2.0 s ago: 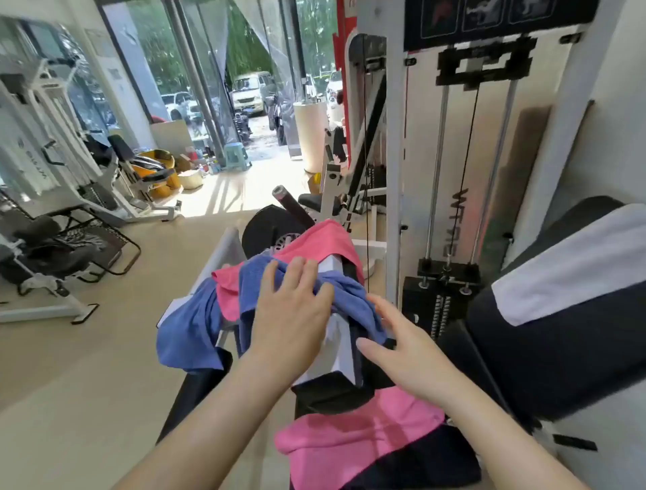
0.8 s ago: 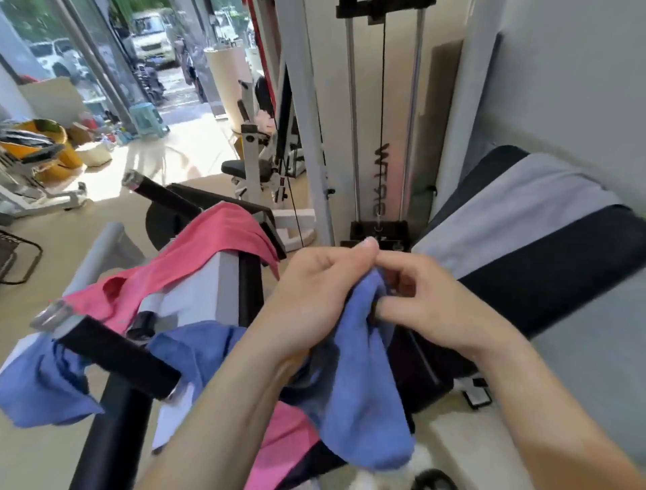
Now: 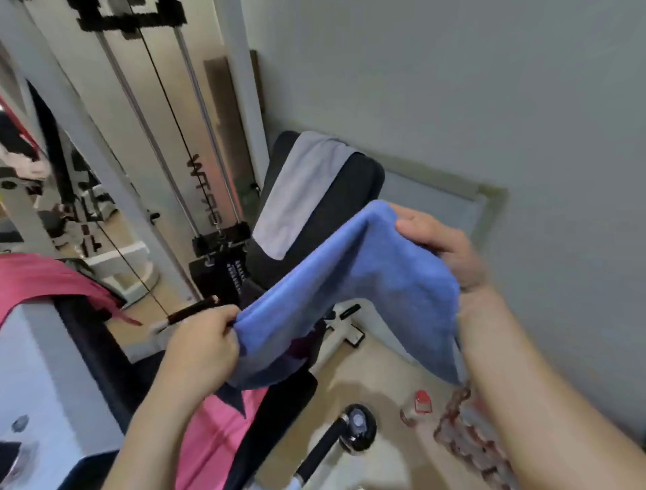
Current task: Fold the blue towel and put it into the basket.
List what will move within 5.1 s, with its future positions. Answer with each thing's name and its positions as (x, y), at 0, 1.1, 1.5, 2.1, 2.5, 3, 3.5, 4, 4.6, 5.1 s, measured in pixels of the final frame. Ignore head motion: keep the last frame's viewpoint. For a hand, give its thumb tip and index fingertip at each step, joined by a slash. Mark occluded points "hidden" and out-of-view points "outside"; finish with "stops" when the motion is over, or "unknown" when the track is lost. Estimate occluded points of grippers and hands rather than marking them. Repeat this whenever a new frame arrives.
blue towel: (353, 278) hidden outside outside outside outside outside outside outside outside
left hand: (222, 328)/(231, 331) outside outside outside outside outside outside outside outside outside

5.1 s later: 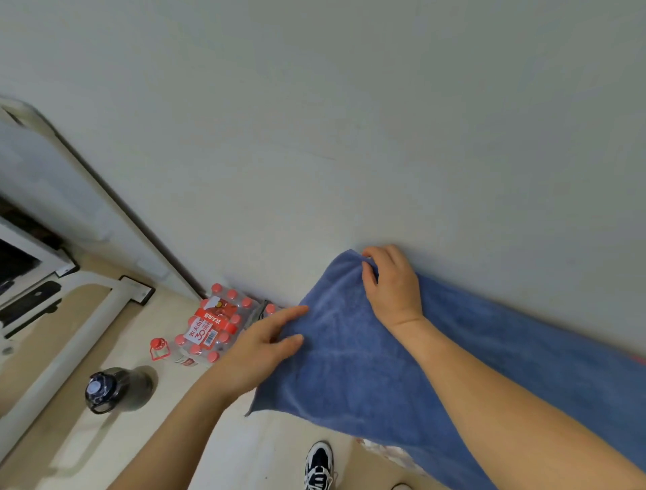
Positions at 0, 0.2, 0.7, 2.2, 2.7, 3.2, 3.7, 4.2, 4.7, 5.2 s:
blue towel: (474, 374) (466, 375) (470, 379) (555, 442) (582, 460) (547, 439) (507, 435) (411, 394) (397, 367) (395, 359)
left hand: (302, 336)/(314, 307) (292, 361)/(312, 329) (304, 339)/(318, 312) outside outside outside outside (308, 377)/(308, 398) (314, 290)/(323, 295) (337, 265)/(340, 274)
right hand: (368, 264)/(365, 260) (365, 269)/(360, 261) (361, 287)/(361, 260) outside outside outside (545, 330)/(538, 325) (380, 285)/(373, 277) (382, 269)/(378, 255) (364, 257)/(359, 266)

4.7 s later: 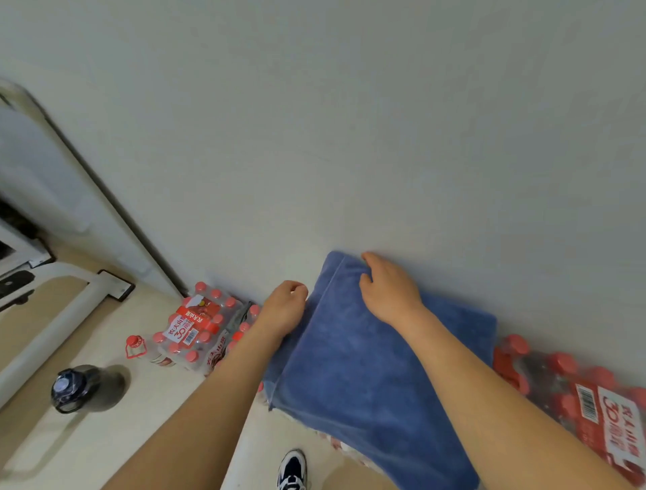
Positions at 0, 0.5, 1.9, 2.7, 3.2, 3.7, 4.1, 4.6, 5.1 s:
blue towel: (378, 369) (377, 361) (452, 399) (431, 382) (426, 384) (417, 395) (408, 395) (425, 392) (459, 372)
left hand: (301, 290)/(309, 296) (324, 267)/(328, 276) (396, 301)/(395, 307) (385, 300)/(380, 294) (376, 345)/(385, 337) (326, 356)/(337, 341) (326, 387)/(318, 363) (338, 389)/(325, 394) (325, 337)/(331, 344)
right hand: (368, 273)/(365, 259) (352, 260)/(346, 268) (532, 358)/(543, 368) (373, 274)/(371, 283) (359, 273)/(364, 278) (359, 273)/(360, 272) (359, 273)/(363, 277) (398, 255)/(400, 247) (553, 209)/(545, 204)

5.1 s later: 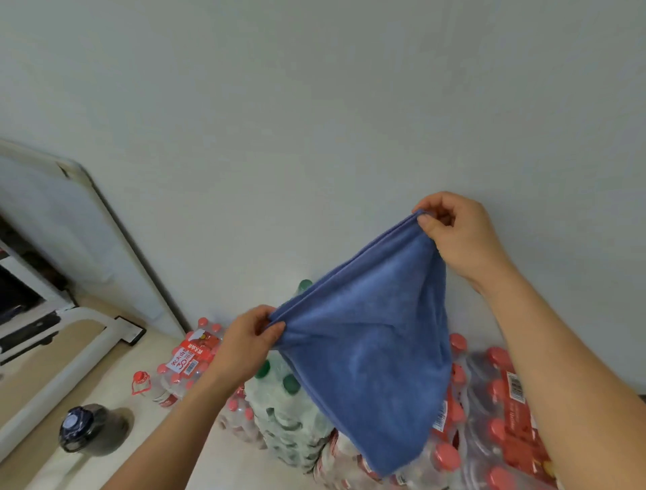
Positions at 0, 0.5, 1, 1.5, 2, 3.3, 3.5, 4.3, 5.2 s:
blue towel: (373, 338) (386, 287) (339, 301) (338, 346) (339, 366) (348, 383) (349, 369) (342, 348) (343, 348)
left hand: (281, 324)/(285, 328) (258, 251)/(251, 279) (213, 229)/(226, 227) (220, 361)/(234, 356) (223, 399)/(235, 382) (242, 410)/(240, 409) (248, 366)/(253, 361) (266, 290)/(271, 306) (283, 296)/(286, 292)
right hand: (421, 216)/(411, 212) (535, 198)/(536, 194) (454, 213)/(451, 212) (417, 405)/(415, 406) (401, 485)/(393, 484) (432, 444)/(414, 448) (438, 394)/(422, 395) (433, 323)/(426, 326) (407, 322)/(406, 317)

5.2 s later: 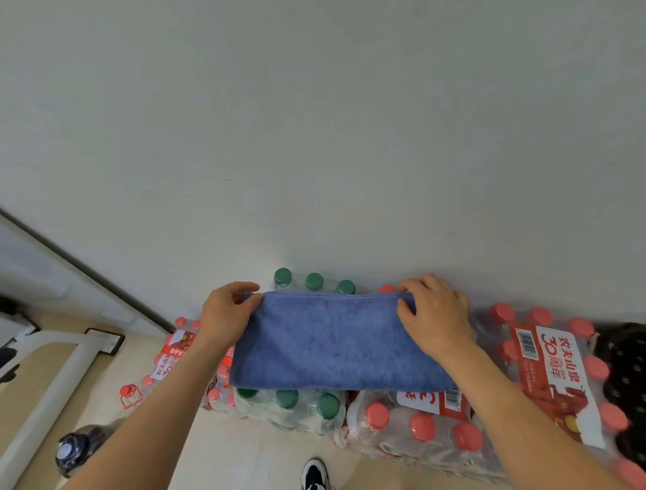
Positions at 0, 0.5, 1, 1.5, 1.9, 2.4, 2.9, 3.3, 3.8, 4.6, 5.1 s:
blue towel: (338, 340) (338, 341) (337, 341) (336, 342) (337, 343) (337, 342) (345, 343) (463, 260) (488, 382) (485, 387) (481, 387)
left hand: (258, 295)/(260, 289) (260, 292)/(266, 286) (273, 301)/(273, 290) (286, 292)/(289, 288) (302, 295)/(298, 296) (312, 299)/(308, 287) (295, 312)/(278, 309) (366, 237)/(375, 235) (368, 411)/(409, 381) (420, 336)/(391, 305) (397, 345)/(380, 349)
right hand: (404, 298)/(401, 291) (407, 288)/(409, 293) (387, 300)/(386, 296) (363, 304)/(359, 296) (359, 299)/(366, 296) (355, 311)/(351, 283) (407, 320)/(410, 318) (574, 255)/(565, 261) (595, 468)/(568, 443) (562, 377)/(567, 340) (556, 384)/(572, 367)

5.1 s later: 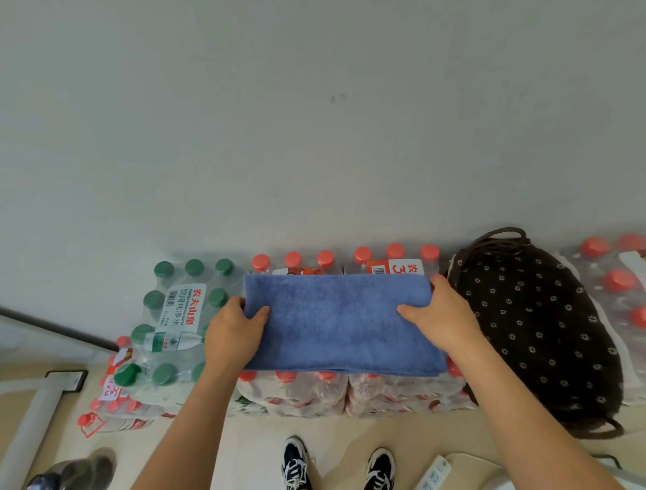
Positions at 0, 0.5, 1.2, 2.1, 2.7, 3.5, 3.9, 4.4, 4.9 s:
blue towel: (340, 323) (297, 297) (260, 312) (285, 292) (293, 295) (303, 310) (302, 309) (303, 303) (265, 243)
left hand: (262, 305)/(251, 312) (219, 287)/(211, 284) (182, 308)/(176, 305) (322, 301)/(323, 287) (323, 323)/(315, 289) (321, 263)/(325, 259) (326, 263)/(326, 260) (300, 266)/(307, 249) (226, 255)/(236, 238)
right hand: (398, 305)/(418, 287) (364, 272)/(376, 242) (220, 319)/(240, 294) (308, 269)/(298, 277) (326, 284)/(342, 257) (330, 277)/(335, 257) (327, 289)/(327, 260) (323, 278)/(314, 234) (316, 244)/(299, 236)

